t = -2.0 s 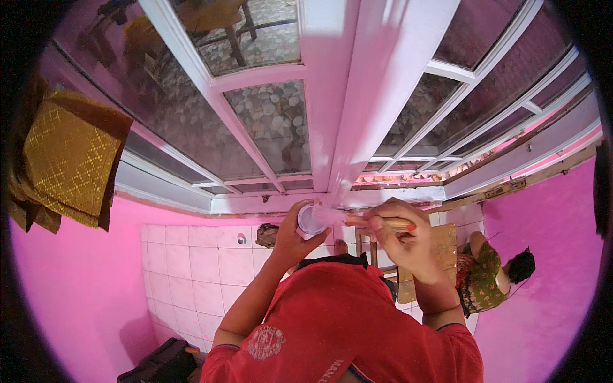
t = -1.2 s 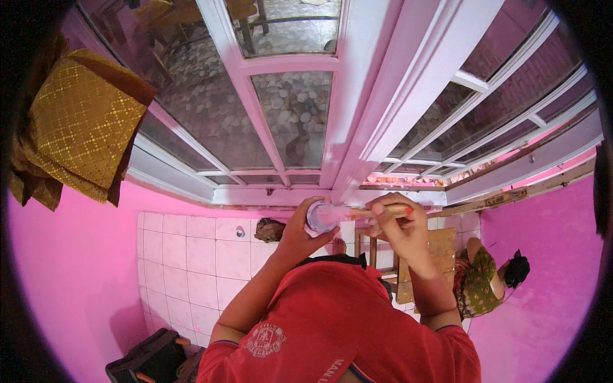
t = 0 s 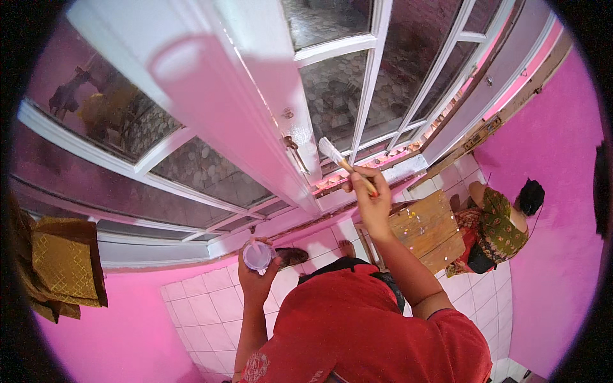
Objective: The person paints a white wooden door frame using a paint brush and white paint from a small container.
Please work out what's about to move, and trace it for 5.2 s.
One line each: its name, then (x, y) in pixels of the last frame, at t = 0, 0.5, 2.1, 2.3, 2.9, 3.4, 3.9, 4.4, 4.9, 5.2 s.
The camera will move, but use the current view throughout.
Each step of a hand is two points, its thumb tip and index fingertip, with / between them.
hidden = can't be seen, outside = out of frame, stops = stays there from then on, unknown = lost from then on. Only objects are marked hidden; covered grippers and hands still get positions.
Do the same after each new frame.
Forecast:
wooden-handled paint brush: (348, 167) (332, 156) (327, 155) (326, 146) (327, 163) (327, 162) (338, 150) (333, 156) (345, 158) (350, 172)
right hand: (356, 178)/(354, 171) (337, 166)/(338, 159) (333, 165)/(334, 159) (331, 156)/(333, 149) (331, 170)/(333, 164) (332, 171)/(333, 164) (346, 161)/(346, 153) (344, 166)/(342, 157) (352, 167)/(351, 161) (357, 177)/(354, 174)

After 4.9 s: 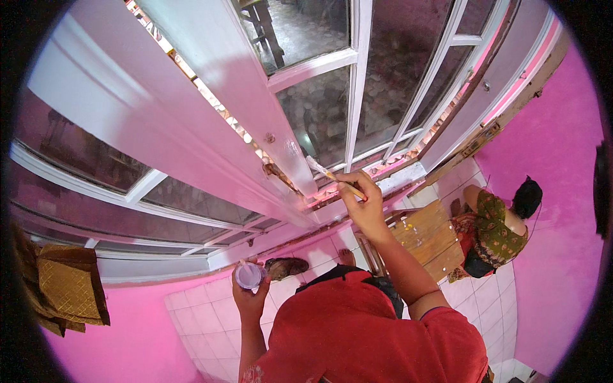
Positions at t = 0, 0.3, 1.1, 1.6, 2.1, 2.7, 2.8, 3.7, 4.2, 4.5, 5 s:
wooden-handled paint brush: (334, 177) (341, 189) (385, 152) (395, 99) (401, 53) (416, 23) (406, 46) (370, 78) (398, 132) (404, 121) hidden
small plastic paint cup: (249, 277) (249, 275) (255, 265) (254, 271) (253, 274) (252, 273) (251, 273) (261, 271) (276, 267) (277, 267) (267, 270)
left hand: (270, 278)/(250, 263) (270, 276)/(248, 260) (274, 270)/(254, 252) (273, 274)/(252, 256) (273, 277)/(251, 260) (272, 276)/(249, 259) (272, 276)/(249, 260) (277, 276)/(257, 263) (292, 272)/(273, 255) (294, 273)/(276, 254) (287, 275)/(262, 253)
right hand: (342, 186)/(340, 180) (348, 194)/(346, 190) (390, 162)/(390, 155) (399, 109)/(403, 100) (411, 64)/(414, 57) (421, 33)/(425, 31) (417, 48)/(421, 45) (397, 97)/(385, 82) (421, 142)/(409, 128) (435, 134)/(419, 116) unknown

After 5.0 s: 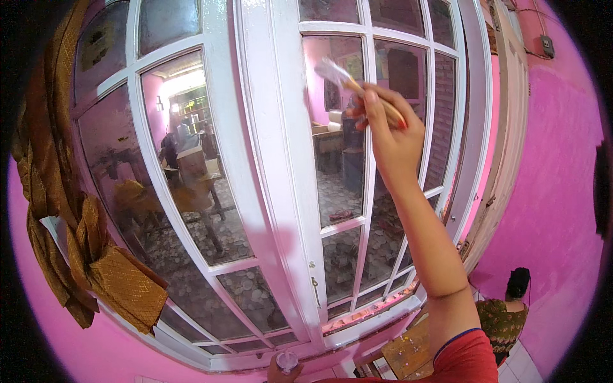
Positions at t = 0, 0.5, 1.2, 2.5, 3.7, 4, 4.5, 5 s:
wooden-handled paint brush: (357, 89) (322, 66) (330, 119) (408, 277) (394, 319) (396, 315) (390, 322) (378, 340)
small plastic paint cup: (286, 361) (280, 362) (279, 361) (290, 358) (294, 360) (291, 359) (297, 366) outside
left hand: (303, 365)/(284, 349) (295, 365)/(278, 354) (293, 363)/(277, 352) (304, 366)/(288, 349) (310, 366)/(296, 352) (308, 365)/(293, 350) (313, 371)/(296, 356) outside/(291, 375)
right hand: (370, 98)/(364, 91) (332, 71)/(330, 70) (335, 114)/(336, 115) (419, 282)/(413, 278) (395, 323)/(394, 323) (397, 317)/(397, 318) (392, 322)/(389, 325) (382, 341)/(377, 348)

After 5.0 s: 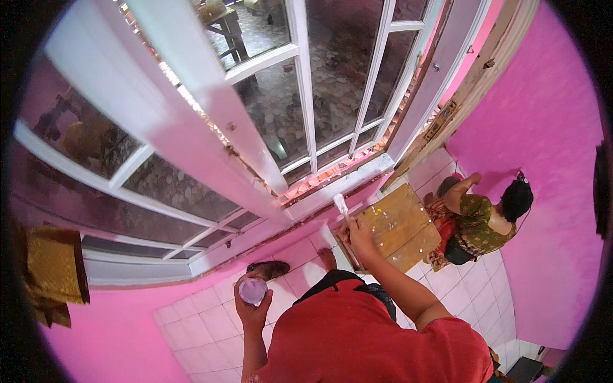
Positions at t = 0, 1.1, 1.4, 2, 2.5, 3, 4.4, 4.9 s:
wooden-handled paint brush: (346, 214) (306, 308) (298, 308) (295, 313) (292, 316) (289, 318) (293, 307) (296, 298)
small plastic paint cup: (253, 291) (258, 355) (257, 359) (255, 363) (258, 363) (259, 364) (262, 359) (263, 356)
left hand: (272, 292)/(248, 276) (274, 353)/(253, 346) (271, 357)/(250, 351) (269, 360)/(249, 355) (271, 360)/(250, 356) (272, 361)/(252, 357) (276, 355)/(254, 352) (277, 352)/(254, 348)
right hand: (350, 217)/(347, 225) (311, 309)/(314, 314) (306, 311)/(308, 313) (298, 313)/(300, 319) (295, 316)/(299, 320) (293, 319)/(297, 321) (298, 310)/(302, 311) (301, 300)/(302, 300)

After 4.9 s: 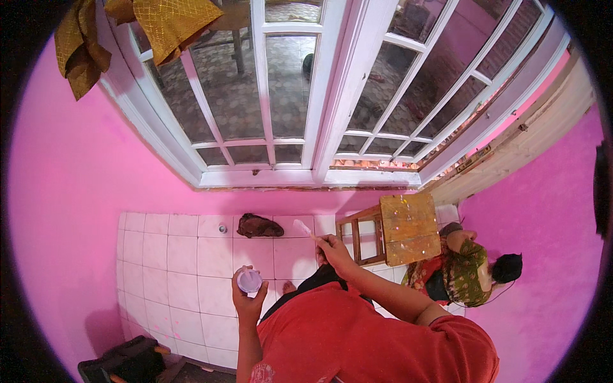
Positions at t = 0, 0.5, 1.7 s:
wooden-handled paint brush: (313, 237) (329, 212) (338, 180)
small plastic paint cup: (249, 282) (253, 273) (265, 231)
left hand: (266, 284)/(245, 268) (272, 276)/(250, 259) (284, 234)/(265, 216)
right hand: (318, 239)/(317, 242) (336, 217)/(333, 216) (342, 178)/(338, 183)

